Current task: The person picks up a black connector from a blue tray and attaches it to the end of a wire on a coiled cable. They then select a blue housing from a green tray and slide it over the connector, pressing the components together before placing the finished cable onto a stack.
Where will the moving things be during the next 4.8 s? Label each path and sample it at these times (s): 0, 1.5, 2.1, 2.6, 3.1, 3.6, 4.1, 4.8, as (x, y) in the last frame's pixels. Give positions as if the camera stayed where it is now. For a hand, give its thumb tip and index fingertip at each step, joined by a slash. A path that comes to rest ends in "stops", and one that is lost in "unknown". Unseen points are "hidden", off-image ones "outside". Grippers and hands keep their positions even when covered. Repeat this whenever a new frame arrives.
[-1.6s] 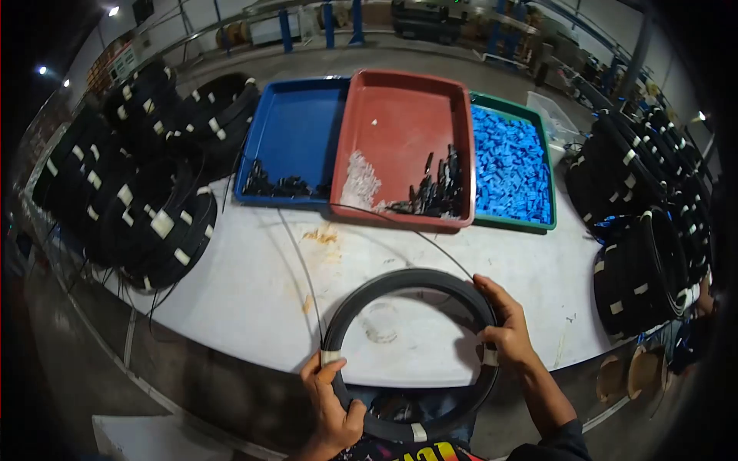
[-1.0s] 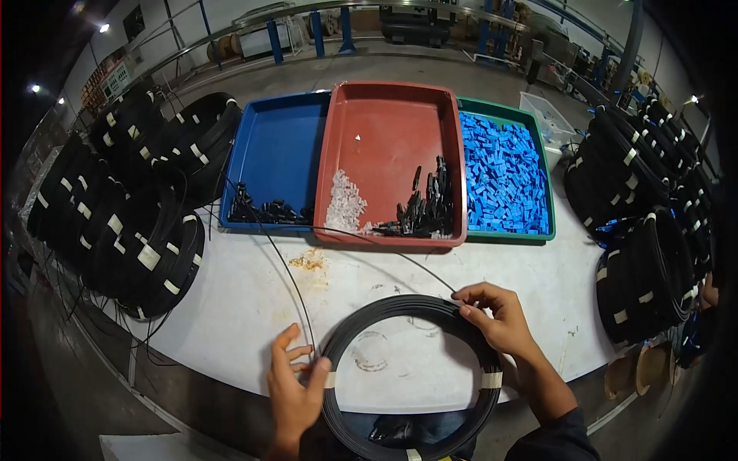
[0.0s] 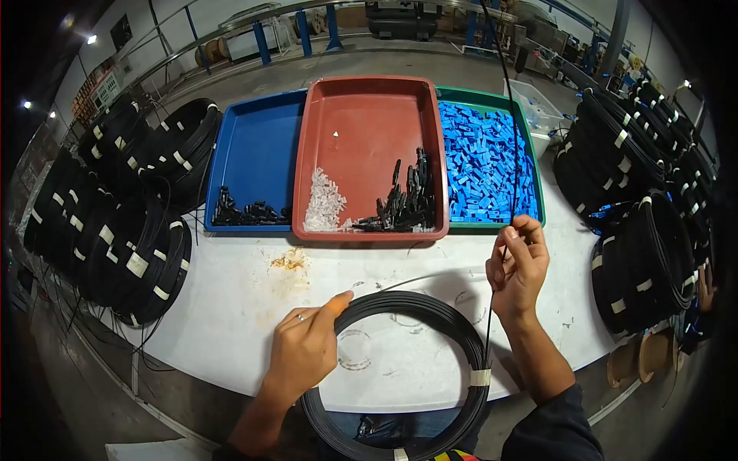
coiled black cable with tape bands: (394, 378) (379, 349) (371, 353) (358, 342) (351, 339) (374, 342) (392, 353) (382, 357)
small black connector boot: hidden hidden hidden hidden hidden (253, 203) (384, 253) (387, 264)
left hand: (331, 329)/(341, 298) (326, 353)/(306, 302) (318, 347)/(338, 306) (223, 228)/(225, 222) (234, 207)/(236, 204) (248, 210)/(249, 202) (383, 261)/(382, 252) (384, 271)/(383, 261)
right hand: (508, 227)/(513, 222) (415, 242)/(419, 241) (351, 252)/(356, 255) (358, 266)/(364, 267) (358, 266)/(364, 267) (393, 251)/(399, 251) (425, 266)/(431, 266) (417, 262)/(424, 263)

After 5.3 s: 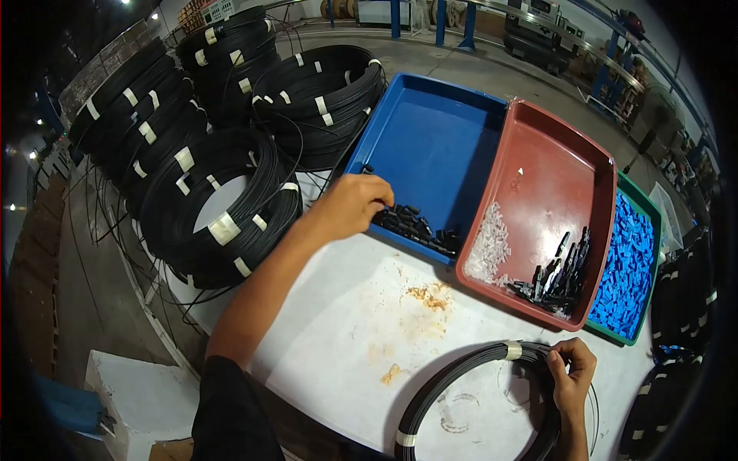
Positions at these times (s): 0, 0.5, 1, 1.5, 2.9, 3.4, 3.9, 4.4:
coiled black cable with tape bands: (479, 418) (479, 418) (480, 416) (478, 418) (503, 427) stops
small black connector boot: hidden hidden hidden (386, 166) (556, 343) (554, 349) (554, 356) (555, 361)
left hand: (379, 204)/(389, 199) (358, 173)/(366, 171) (362, 174)/(372, 173) (381, 171)/(387, 166) (550, 348)/(556, 338) (545, 354)/(553, 346) (547, 362)/(552, 355) (546, 365)/(543, 361)
right hand: (550, 352)/(554, 358) (550, 351)/(553, 356) (549, 353)/(552, 358) (550, 353)/(552, 356) (568, 354)/(569, 355) (564, 357)/(566, 357) (562, 360)/(566, 360) (557, 365)/(563, 364)

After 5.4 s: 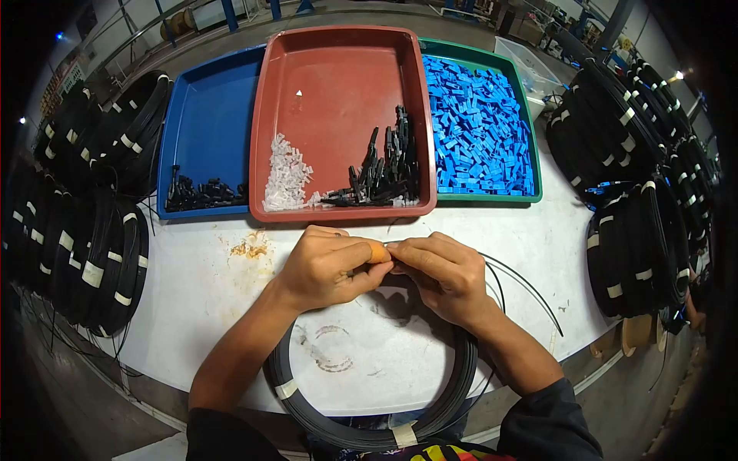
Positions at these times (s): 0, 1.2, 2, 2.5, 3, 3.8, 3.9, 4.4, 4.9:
coiled black cable with tape bands: (371, 355) (381, 345) (374, 321) (377, 315) (376, 315) (380, 353) (380, 358) (373, 361) (369, 358)
long black connector body: hidden hidden hidden (374, 132) (391, 114) (372, 192) (369, 222) (379, 255) (380, 252)
left hand: (386, 263)/(380, 260) (379, 219)/(379, 205) (385, 179)/(397, 164) (367, 133)/(373, 123) (391, 119)/(387, 107) (359, 198)/(350, 175) (356, 229)/(347, 207) (378, 267)/(384, 244) (373, 264)/(394, 235)
right hand: (401, 271)/(394, 247) (399, 275)/(397, 261) (402, 277)/(396, 260) (402, 275)/(396, 258) (401, 275)/(395, 257) (406, 267)/(405, 250) (407, 270)/(405, 251) (403, 284)/(393, 270) (404, 271)/(401, 256)

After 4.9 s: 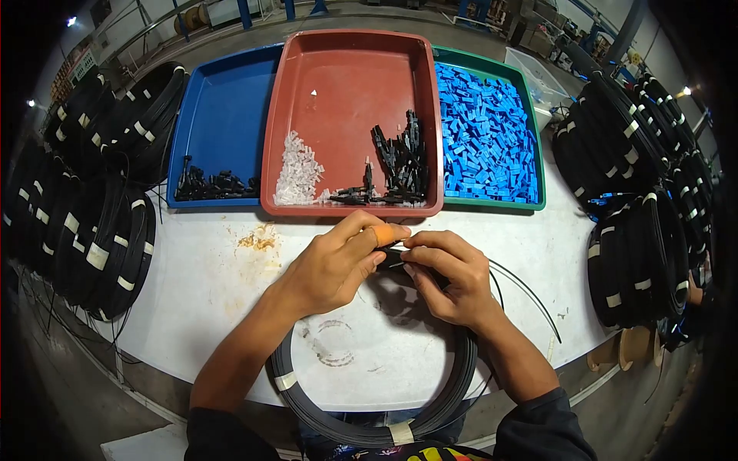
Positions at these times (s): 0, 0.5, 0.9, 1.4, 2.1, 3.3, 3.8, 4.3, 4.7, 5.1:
long black connector body: (387, 248) (388, 248) (393, 251) (394, 258) (385, 259) (389, 262) (391, 272) (393, 276) (396, 276) (399, 274)
left hand: (380, 259)/(402, 231) (380, 259)/(383, 232) (376, 257)/(380, 227) (380, 261)/(381, 247) (387, 275)/(382, 242) (382, 269)/(379, 258) (383, 278)/(378, 266) (394, 285)/(389, 275) (388, 285)/(384, 274) (389, 283)/(380, 273)
right hand: (409, 268)/(408, 253) (417, 265)/(409, 254) (416, 261)/(413, 251) (416, 260)/(413, 252) (415, 266)/(411, 255) (415, 269)/(417, 256) (413, 282)/(411, 270) (419, 294)/(411, 273) (407, 282)/(408, 269) (413, 280)/(411, 261)

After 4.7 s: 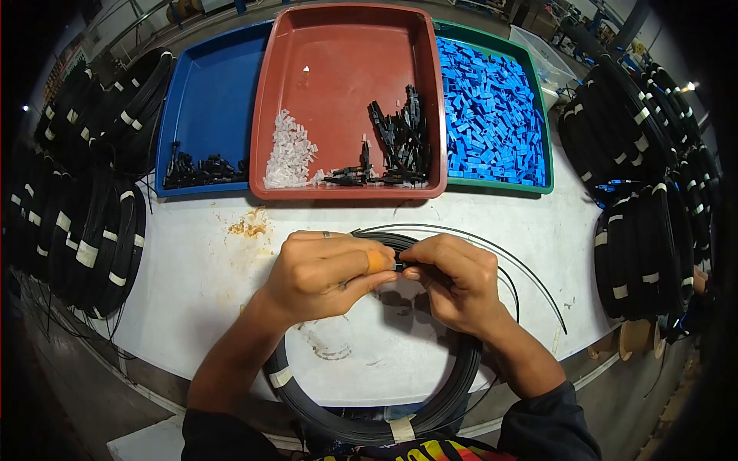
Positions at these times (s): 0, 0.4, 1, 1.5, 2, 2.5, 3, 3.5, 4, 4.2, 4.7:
left hand: (388, 274)/(383, 263) (388, 273)/(379, 262) (389, 275)/(383, 258) (392, 280)/(391, 269) (392, 279)/(385, 267) (391, 277)/(385, 272) (390, 281)/(387, 273) (390, 278)/(390, 273) (389, 278)/(393, 265) (377, 269)/(382, 246) (372, 263)/(381, 233)
right hand: (409, 271)/(409, 257) (415, 268)/(413, 248) (412, 265)/(414, 253) (405, 272)/(412, 263) (415, 271)/(413, 255) (413, 271)/(411, 255) (411, 274)/(409, 259) (405, 275)/(403, 261) (410, 271)/(407, 255) (425, 270)/(410, 247) (433, 278)/(399, 257)

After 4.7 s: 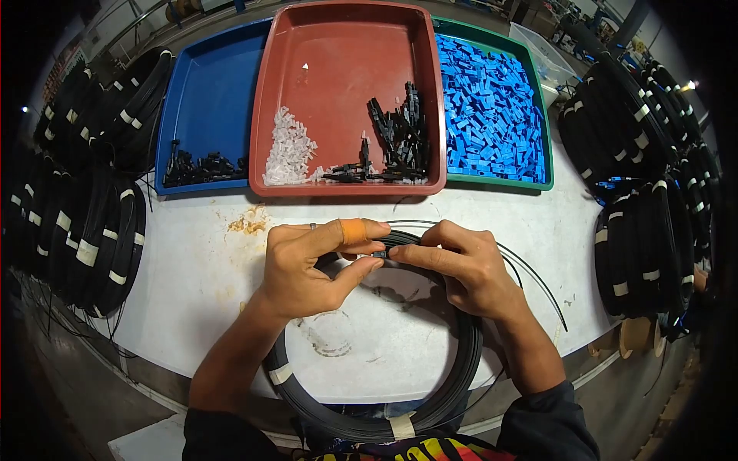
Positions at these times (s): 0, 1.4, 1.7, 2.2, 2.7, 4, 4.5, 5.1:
coiled black cable with tape bands: (372, 337) (366, 330) (359, 318) (356, 305) (357, 307) (379, 338) (371, 336) (370, 335)
long black connector body: (386, 254) (387, 261) (393, 260) (395, 261) (396, 258) (408, 236) (400, 241) (398, 248)
small clear plastic cap: hidden hidden hidden hidden hidden (370, 218) (384, 241) (384, 248)
left hand: (372, 259)/(380, 229) (280, 170)/(282, 149) (291, 149)/(294, 137) (283, 120)/(294, 113) (300, 141)/(302, 134) (363, 220)/(365, 200) (374, 245)/(371, 219) (378, 253)/(376, 229)
right hand: (433, 274)/(398, 253) (417, 275)/(400, 258) (414, 269)/(403, 254) (408, 268)/(406, 254) (411, 264)/(405, 250) (429, 243)/(421, 232) (428, 248)/(415, 235) (427, 255)/(412, 241)

